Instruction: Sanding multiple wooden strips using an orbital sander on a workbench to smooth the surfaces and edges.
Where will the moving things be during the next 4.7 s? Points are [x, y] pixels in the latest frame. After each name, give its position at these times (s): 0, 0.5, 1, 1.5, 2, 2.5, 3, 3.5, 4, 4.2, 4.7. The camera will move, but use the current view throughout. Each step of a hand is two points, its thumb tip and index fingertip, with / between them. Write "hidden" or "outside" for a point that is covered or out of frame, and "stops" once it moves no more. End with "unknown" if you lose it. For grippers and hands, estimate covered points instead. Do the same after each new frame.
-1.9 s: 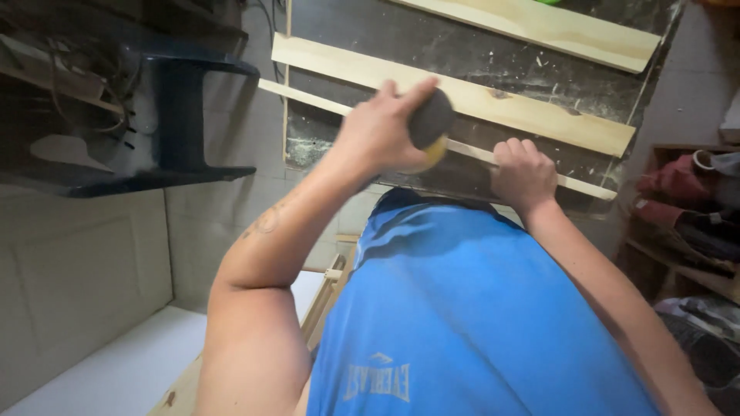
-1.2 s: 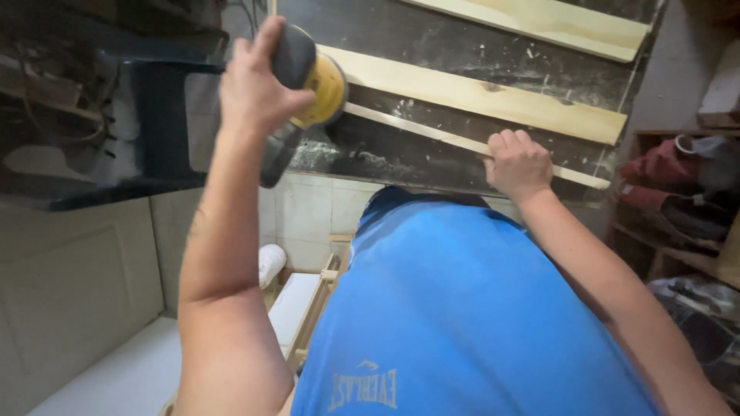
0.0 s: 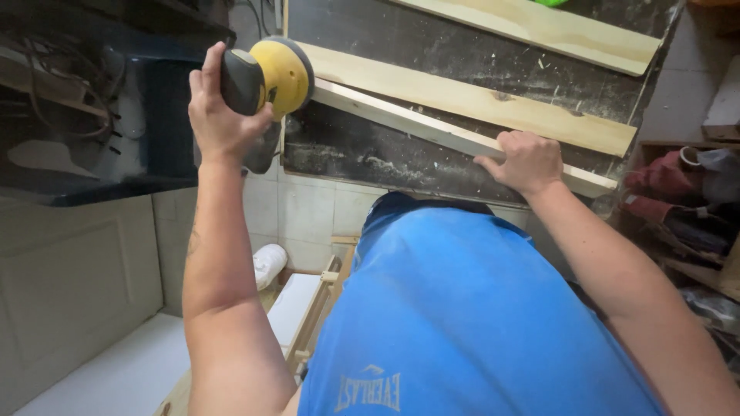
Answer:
yellow and black orbital sander: [266, 81] [412, 123] [378, 132] [299, 95] [467, 135] [426, 139] [503, 150] [589, 175] [481, 152] [415, 137] [313, 166]
pale wooden strip: [430, 128] [454, 140] [436, 139] [451, 137] [501, 152] [474, 141] [483, 133] [511, 140] [467, 125] [470, 130] [403, 32]
left hand: [267, 103]/[222, 48] [410, 173]/[424, 102] [376, 172]/[375, 99] [295, 112]/[266, 47] [459, 168]/[470, 91] [411, 177]/[425, 102] [476, 191]/[520, 119] [548, 223]/[623, 160] [456, 194]/[487, 124] [404, 176]/[407, 103] [317, 198]/[268, 141]
right hand: [472, 162]/[513, 165] [477, 162]/[502, 157] [478, 162]/[501, 164] [536, 178]/[557, 172] [550, 178]/[553, 180] [558, 177]/[560, 179] [572, 179]/[582, 174] [571, 176]/[580, 174] [563, 176]/[573, 172] [563, 182]/[566, 171] [548, 83]/[545, 82]

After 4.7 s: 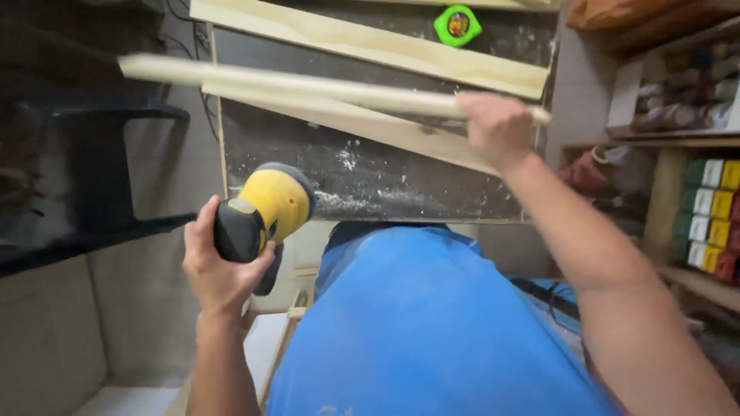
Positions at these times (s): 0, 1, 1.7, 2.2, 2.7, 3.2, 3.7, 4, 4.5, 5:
yellow and black orbital sander: [261, 215] [283, 202] [327, 161] [214, 142] [352, 145] [289, 152] [227, 129] [334, 143] [345, 179] [201, 138]
pale wooden strip: [330, 90] [485, 88] stops
pale wooden strip with knots: [370, 125] [368, 139] [382, 162] [384, 163] [390, 168] [383, 167] [383, 165] [385, 168] [385, 172] [382, 164]
left hand: [269, 245]/[212, 197] [295, 234]/[254, 182] [335, 201]/[322, 143] [218, 147]/[172, 95] [360, 155]/[354, 93] [293, 169]/[281, 106] [232, 132]/[190, 77] [347, 152]/[327, 97] [342, 214]/[345, 145] [203, 150]/[151, 97]
right hand: [469, 115]/[465, 114] [432, 180]/[433, 144] [433, 181]/[433, 178] [442, 181]/[439, 178] [435, 181]/[441, 180] [438, 183]/[435, 184] [440, 184]/[435, 182] [430, 181]/[435, 182] stops

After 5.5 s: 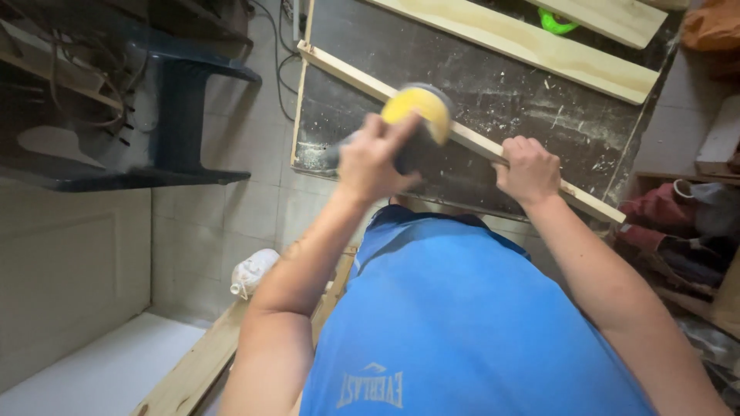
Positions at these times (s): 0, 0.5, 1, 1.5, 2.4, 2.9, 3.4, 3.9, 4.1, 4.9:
yellow and black orbital sander: [416, 127] [352, 98] [365, 86] [496, 123] [460, 137] [548, 167] [447, 118] [375, 126] [403, 137] [508, 154]
pale wooden strip with knots: [460, 134] [458, 137] [442, 129] [488, 152] [457, 145] [444, 127] [455, 131] [432, 111] [435, 120] [431, 137]
left hand: [410, 171]/[414, 115] [351, 130]/[334, 60] [362, 108]/[349, 35] [498, 143]/[509, 78] [446, 170]/[467, 96] [525, 216]/[585, 148] [429, 156]/[441, 83] [372, 155]/[355, 83] [396, 168]/[386, 93] [492, 196]/[530, 123]
right hand: [505, 162]/[509, 163] [508, 165]/[506, 166] [493, 153]/[494, 151] [562, 176]/[578, 186] [562, 184]/[564, 184] [560, 181]/[566, 177] [552, 181]/[561, 171] [544, 198]/[560, 167] [558, 190]/[557, 178] [537, 174]/[543, 174]

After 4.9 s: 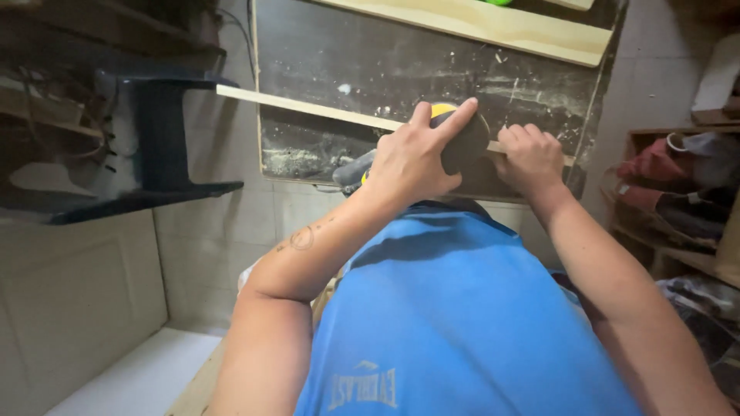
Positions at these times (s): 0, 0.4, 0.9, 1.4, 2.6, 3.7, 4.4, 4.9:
yellow and black orbital sander: [456, 135] [335, 107] [371, 109] [353, 99] [429, 90] [210, 81] [373, 98] [221, 89]
pale wooden strip with knots: [391, 125] [394, 123] [409, 121] [406, 117] [350, 117] [402, 122] [425, 123] [398, 114]
left hand: [448, 179]/[471, 101] [337, 133]/[320, 64] [374, 148]/[360, 73] [360, 129]/[340, 60] [435, 112]/[437, 40] [211, 77]/[167, 24] [389, 114]/[373, 55] [225, 98]/[181, 44]
right hand: [502, 149]/[507, 149] [494, 149]/[509, 150] [482, 147]/[516, 148] [485, 152]/[522, 149] [494, 142]/[515, 143] [503, 140]/[517, 138] [501, 140]/[516, 137] [490, 140]/[515, 138]

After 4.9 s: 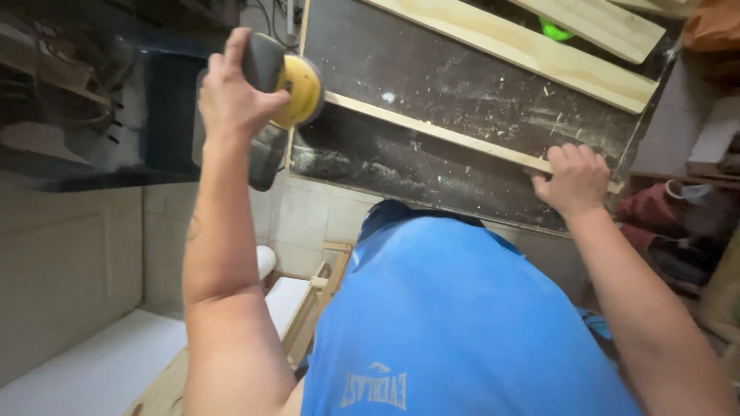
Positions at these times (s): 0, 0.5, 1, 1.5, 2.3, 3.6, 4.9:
yellow and black orbital sander: [281, 86] [218, 158] [194, 165] [250, 159] [410, 126] [430, 129] [474, 145]
pale wooden strip with knots: [437, 132] [404, 75] [524, 128] [456, 142] [466, 150] [472, 149] [487, 165]
left hand: [283, 95]/[251, 36] [225, 175]/[158, 131] [204, 181]/[132, 146] [252, 183]/[197, 131] [413, 154]/[407, 86] [426, 177]/[445, 105] [473, 171]/[492, 108]
right hand: [526, 170]/[551, 172] [436, 88]/[438, 104] [540, 125]/[543, 125] [475, 188]/[504, 147] [497, 171]/[507, 171] [496, 166]/[508, 167] [500, 166]/[506, 173]

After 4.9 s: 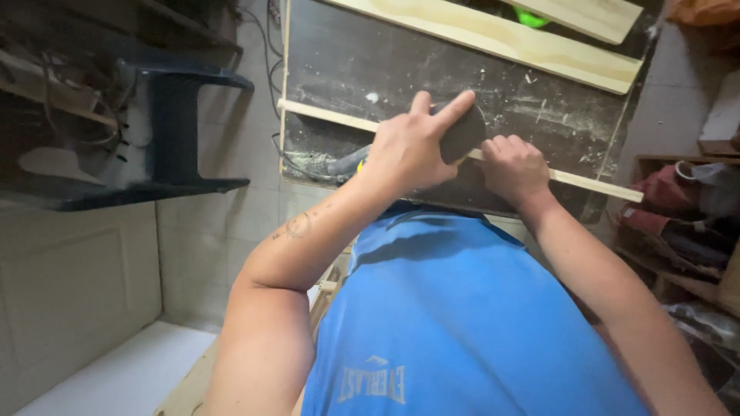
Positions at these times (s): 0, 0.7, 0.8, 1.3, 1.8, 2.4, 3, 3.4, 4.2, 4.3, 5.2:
yellow and black orbital sander: [453, 133] [304, 117] [288, 120] [351, 134] [401, 140] [279, 114] [409, 138] [289, 130] [411, 144] [437, 149] [654, 179]
pale wooden strip with knots: [476, 154] [454, 153] [448, 157] [448, 145] [449, 150] [440, 152] [447, 154] [436, 151] [444, 148] [451, 150] [437, 165]
left hand: [455, 159]/[468, 94] [303, 137]/[283, 71] [292, 139]/[266, 77] [353, 165]/[334, 97] [401, 181]/[411, 114] [283, 112]/[254, 56] [416, 162]/[416, 100] [294, 161]/[269, 94] [399, 177]/[409, 108] [421, 181]/[439, 112] [627, 207]/[680, 135]
right hand: [490, 154]/[495, 160] [487, 157]/[479, 154] [478, 168]/[469, 151] [474, 161]/[483, 150] [478, 155]/[482, 160] [490, 162]/[477, 162] [479, 159]/[477, 162] [474, 161]/[478, 163] [588, 186]/[598, 169] [591, 182]/[605, 168] [586, 174]/[593, 172]

